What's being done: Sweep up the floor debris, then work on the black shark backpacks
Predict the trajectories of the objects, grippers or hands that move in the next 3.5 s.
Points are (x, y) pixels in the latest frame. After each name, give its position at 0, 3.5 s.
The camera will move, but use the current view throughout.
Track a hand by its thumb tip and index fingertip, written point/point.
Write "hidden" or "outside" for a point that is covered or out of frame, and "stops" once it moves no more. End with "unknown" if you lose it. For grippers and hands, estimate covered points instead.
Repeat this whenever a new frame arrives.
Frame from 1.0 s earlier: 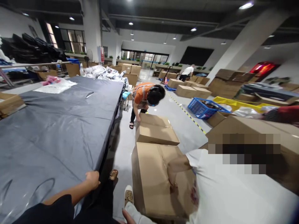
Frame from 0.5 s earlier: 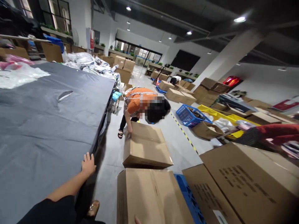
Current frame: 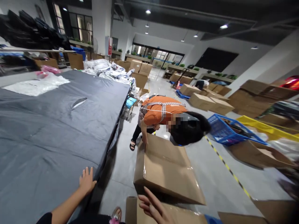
left hand: (93, 181)/(91, 168) (149, 76)/(149, 79)
right hand: (153, 203)/(142, 188) (146, 96)/(146, 96)

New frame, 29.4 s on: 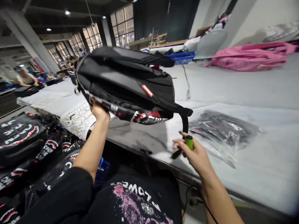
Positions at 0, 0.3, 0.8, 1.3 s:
green lighter: (189, 143) (179, 134) (150, 136) (171, 149)
black shark backpack: hidden (140, 132) (142, 139) (145, 139)
right hand: (177, 141)/(178, 134) (173, 134)/(175, 126) (155, 138)/(153, 136) (170, 149)/(169, 142)

